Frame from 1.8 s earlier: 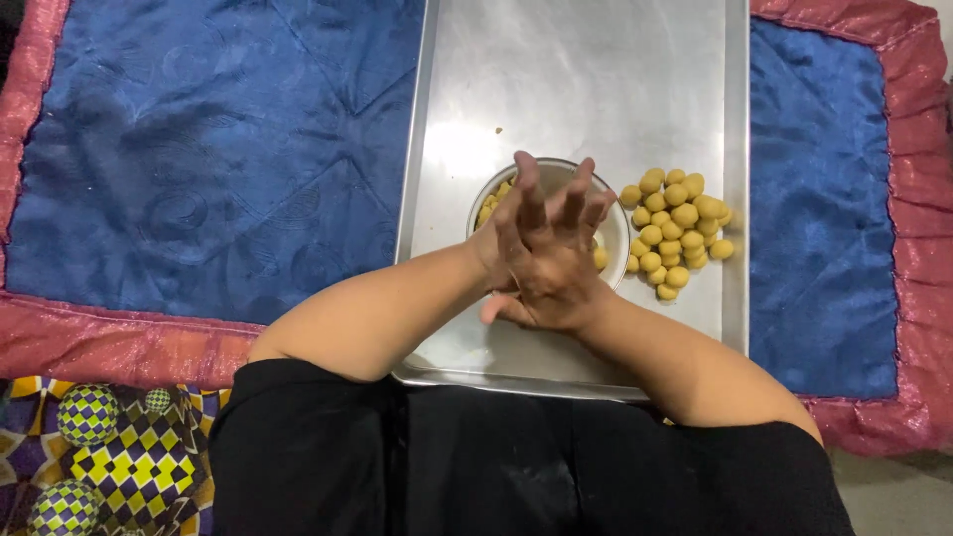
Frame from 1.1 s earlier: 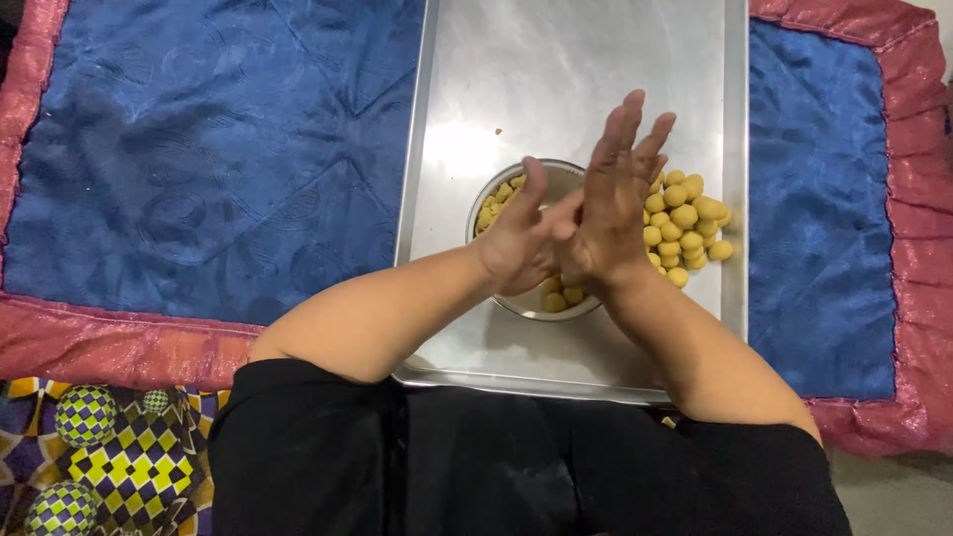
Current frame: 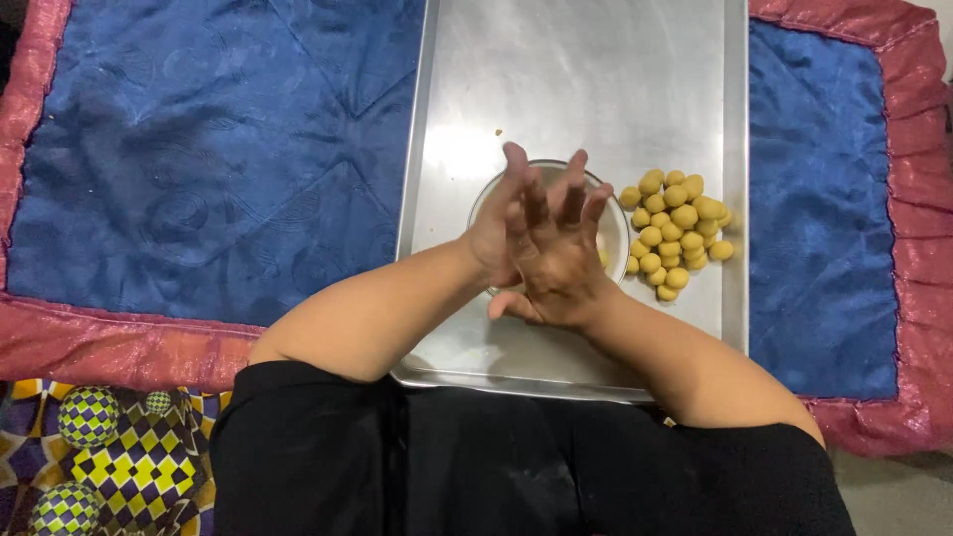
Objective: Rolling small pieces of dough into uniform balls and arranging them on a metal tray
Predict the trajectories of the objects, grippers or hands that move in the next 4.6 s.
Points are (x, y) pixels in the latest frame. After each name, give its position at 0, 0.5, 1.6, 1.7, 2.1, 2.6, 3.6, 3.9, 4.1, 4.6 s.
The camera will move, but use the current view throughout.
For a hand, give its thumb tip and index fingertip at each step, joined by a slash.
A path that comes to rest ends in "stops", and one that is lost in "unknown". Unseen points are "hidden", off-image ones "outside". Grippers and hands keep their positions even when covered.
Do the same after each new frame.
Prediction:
left hand: (518, 155)/(570, 174) (501, 138)/(581, 158) (495, 104)/(548, 110) (492, 95)/(528, 92) (499, 101)/(524, 98) (512, 109)/(527, 102) (544, 137)/(546, 114) stops
right hand: (481, 314)/(508, 189) (487, 308)/(512, 190) (585, 233)/(578, 212) (594, 240)/(588, 222) (554, 237)/(532, 191) (538, 230)/(530, 208) (563, 228)/(563, 209) (564, 222)/(559, 209) (563, 226)/(552, 202) (562, 223)/(557, 222)

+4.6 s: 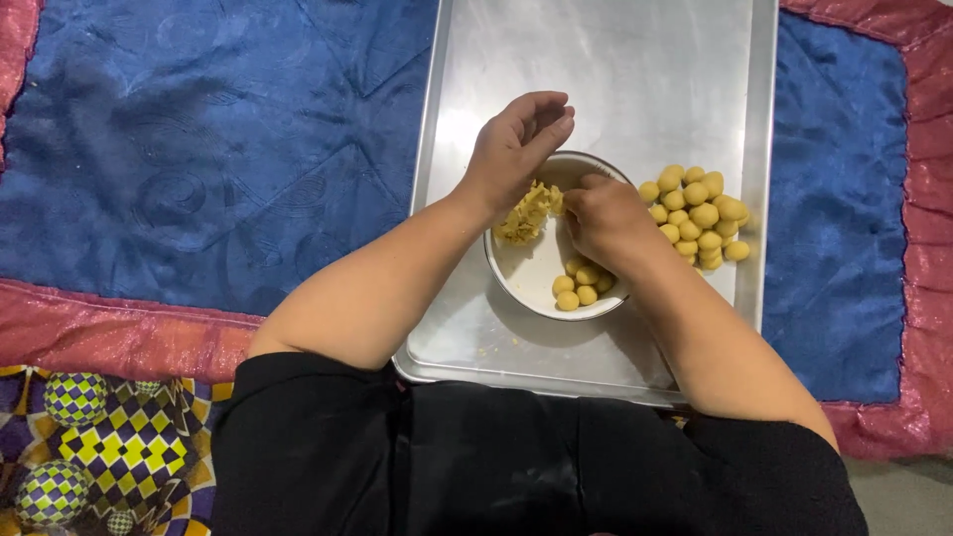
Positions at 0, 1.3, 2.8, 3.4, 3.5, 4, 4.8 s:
left hand: (567, 128)/(567, 104) (548, 121)/(603, 145) (526, 142)/(584, 124) (540, 144)/(626, 167) (541, 138)/(618, 168) (530, 146)/(603, 150) (516, 131)/(588, 171)
right hand: (574, 215)/(569, 214) (562, 201)/(545, 193) (483, 307)/(540, 149) (556, 186)/(616, 103) (529, 247)/(574, 150) (487, 309)/(550, 180) (495, 288)/(554, 182)

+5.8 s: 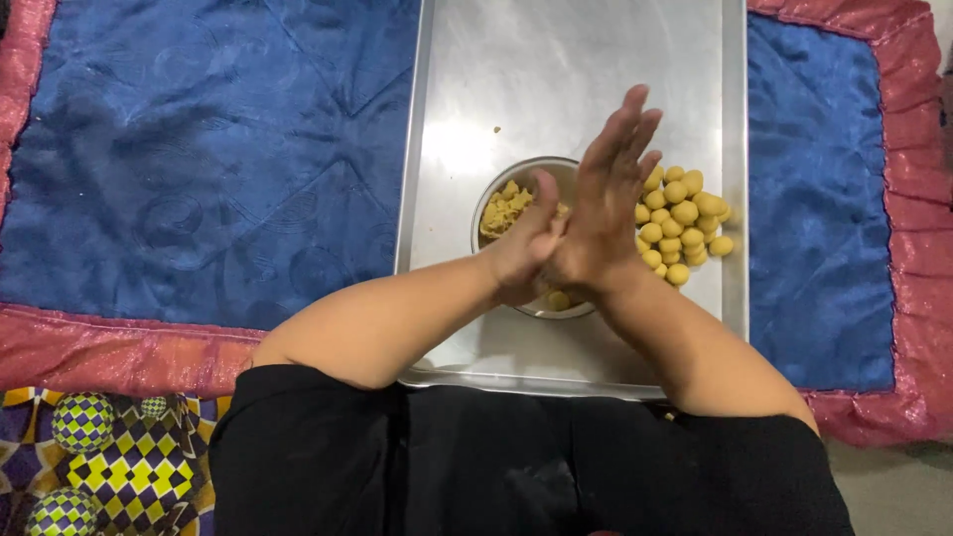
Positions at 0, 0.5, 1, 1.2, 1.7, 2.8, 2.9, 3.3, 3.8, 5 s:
left hand: (512, 165)/(605, 174) (530, 171)/(597, 164) (525, 166)/(579, 154) (496, 143)/(595, 134) (510, 154)/(598, 160) (541, 176)/(592, 162) (498, 142)/(601, 144) (487, 150)/(595, 158) (508, 150)/(616, 147) (492, 138)/(589, 146)
right hand: (523, 260)/(609, 123) (498, 309)/(563, 171) (474, 317)/(522, 196) (521, 234)/(581, 138) (515, 232)/(585, 130) (482, 293)/(513, 190) (514, 238)/(579, 138) (493, 277)/(534, 163) (516, 254)/(581, 141) (490, 296)/(519, 194)

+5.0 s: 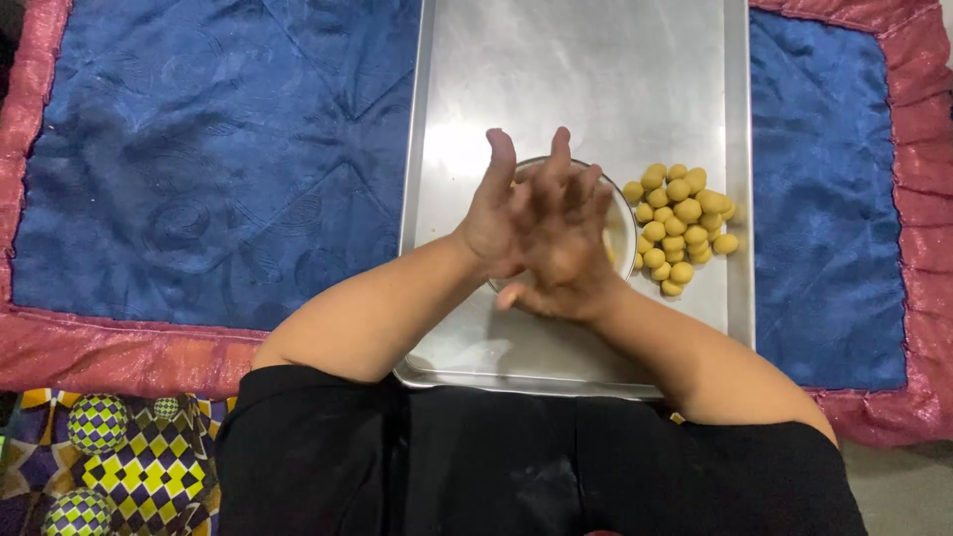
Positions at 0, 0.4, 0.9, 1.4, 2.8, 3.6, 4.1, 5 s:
small yellow dough piece: hidden hidden hidden hidden (552, 213) (556, 205) (530, 222) (511, 181)
left hand: (485, 137)/(582, 142) (481, 153)/(584, 140) (489, 133)/(588, 145) (496, 138)/(603, 162) (481, 112)/(552, 114) (522, 117)/(534, 97) (527, 143)/(565, 159) (464, 99)/(541, 100)
right hand: (489, 295)/(513, 192) (487, 309)/(507, 189) (501, 282)/(518, 173) (528, 218)/(578, 123) (593, 260)/(583, 240) (572, 226)/(551, 200) (534, 222)/(532, 207) (571, 200)/(567, 178)

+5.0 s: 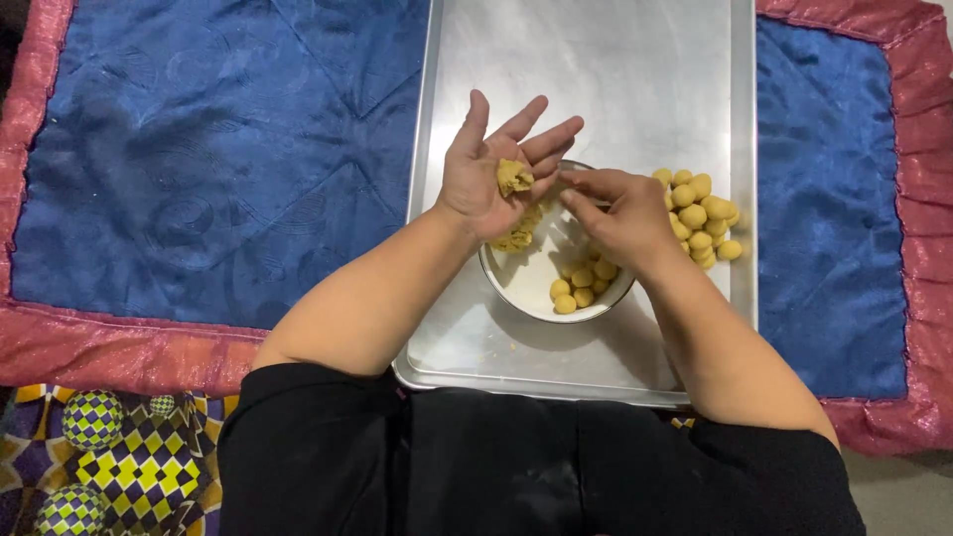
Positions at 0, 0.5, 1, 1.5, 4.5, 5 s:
small yellow dough piece: (514, 177) (513, 178) (513, 179) hidden hidden (563, 231)
left hand: (467, 94)/(544, 98) (536, 133)/(562, 137) (460, 102)/(548, 107) (497, 188)/(588, 167) (491, 146)/(587, 138) (503, 140)/(607, 132)
right hand: (573, 198)/(568, 175) (537, 193)/(531, 194) (576, 180)/(568, 169) (501, 261)/(585, 126) (494, 277)/(558, 172) (524, 259)/(576, 138)

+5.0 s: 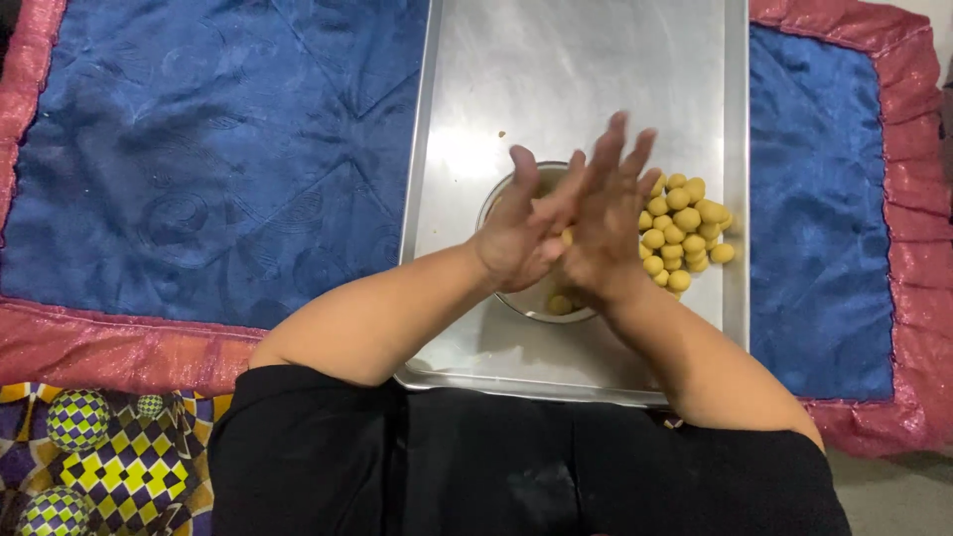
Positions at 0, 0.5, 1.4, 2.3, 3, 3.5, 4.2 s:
small yellow dough piece: (567, 237) hidden hidden (548, 230) (504, 168) hidden hidden
left hand: (509, 143)/(611, 139) (515, 150)/(597, 154) (497, 148)/(585, 171) (519, 140)/(607, 180) (478, 86)/(535, 94) (491, 132)/(593, 153) (517, 189)/(584, 163)
right hand: (526, 263)/(581, 144) (528, 242)/(584, 131) (526, 252)/(553, 141) (553, 245)/(560, 221) (589, 191)/(572, 176) (515, 278)/(541, 170) (495, 314)/(548, 178)

